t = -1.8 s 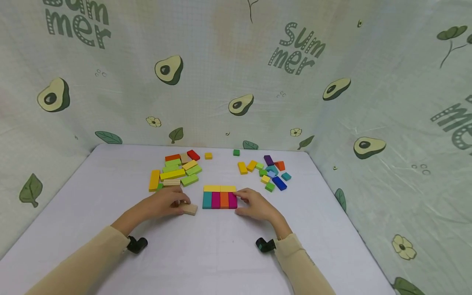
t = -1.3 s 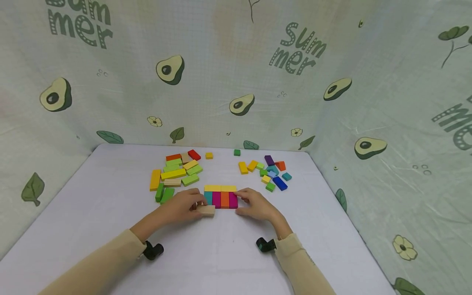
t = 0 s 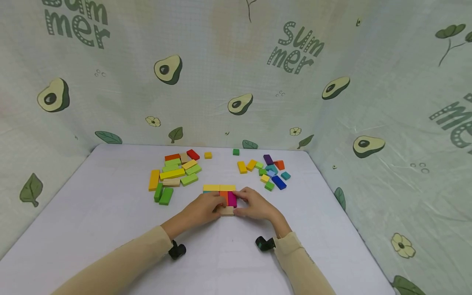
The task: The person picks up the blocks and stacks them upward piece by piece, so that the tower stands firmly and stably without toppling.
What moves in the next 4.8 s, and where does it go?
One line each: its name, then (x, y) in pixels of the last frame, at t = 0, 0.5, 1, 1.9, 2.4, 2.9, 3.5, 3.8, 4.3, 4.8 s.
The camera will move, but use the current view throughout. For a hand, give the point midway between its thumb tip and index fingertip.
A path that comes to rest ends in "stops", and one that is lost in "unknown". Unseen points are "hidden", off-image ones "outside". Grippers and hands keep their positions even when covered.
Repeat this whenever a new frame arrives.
green rectangular block: (166, 196) (166, 196) (166, 196) (168, 194) (167, 195) (171, 201) (187, 205) (199, 210) (207, 211) (210, 211)
left hand: (223, 215) (226, 215) (206, 201) (169, 195) (169, 199) (169, 203) (187, 207) (199, 213) (208, 216) (211, 216)

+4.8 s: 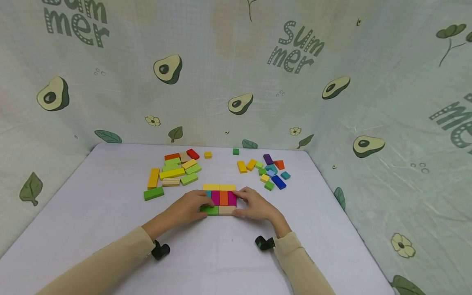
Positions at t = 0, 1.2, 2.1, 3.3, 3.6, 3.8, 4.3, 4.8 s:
green rectangular block: (153, 193) (153, 193) (155, 194) (159, 197) (162, 197) (172, 195) (201, 195) (210, 196)
left hand: (211, 215) (211, 215) (161, 199) (159, 202) (164, 201) (174, 197) (203, 197) (213, 199)

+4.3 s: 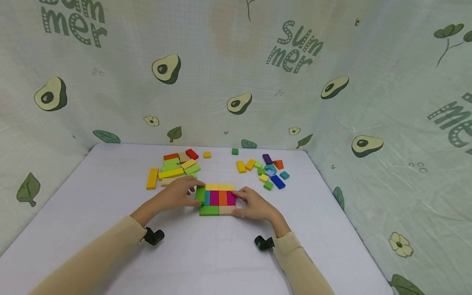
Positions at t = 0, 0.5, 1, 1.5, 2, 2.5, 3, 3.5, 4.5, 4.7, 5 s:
green rectangular block: (200, 195) (209, 196) stops
short yellow block: (241, 166) (241, 166) (241, 166) (241, 166) (241, 166) (241, 166) (240, 170) (238, 173) (227, 196) stops
left hand: (202, 198) (212, 199) stops
right hand: (232, 205) (232, 205) (232, 204) (231, 204) (240, 182) (241, 168) (241, 171) (238, 175) (227, 199) stops

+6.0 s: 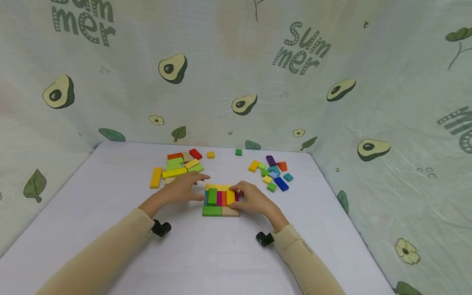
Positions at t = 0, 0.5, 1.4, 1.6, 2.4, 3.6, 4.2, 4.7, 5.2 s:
long orange-yellow block: (156, 178) (154, 179) (152, 182) (150, 183) (148, 184) (211, 188) (219, 189) stops
left hand: (207, 190) (173, 173) (153, 185) (146, 185) (145, 187) (210, 191) (219, 192) stops

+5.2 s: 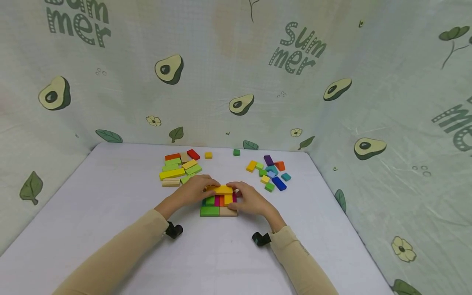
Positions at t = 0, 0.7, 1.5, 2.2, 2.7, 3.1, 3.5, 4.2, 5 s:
long bright yellow block: (172, 174) (172, 174) (172, 174) (173, 172) (170, 173) (163, 174) (163, 175) (186, 178) (216, 194)
left hand: (218, 192) (219, 193) (207, 182) (171, 175) (163, 178) (157, 179) (156, 178) (182, 182) (212, 198)

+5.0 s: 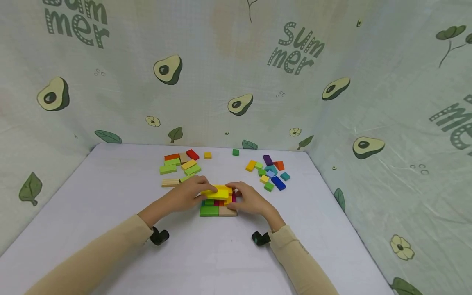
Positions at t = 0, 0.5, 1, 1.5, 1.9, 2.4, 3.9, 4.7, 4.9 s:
left hand: (211, 198) (215, 201) (215, 201) (215, 199) (213, 198) (212, 198) (170, 187) (173, 192) (177, 190)

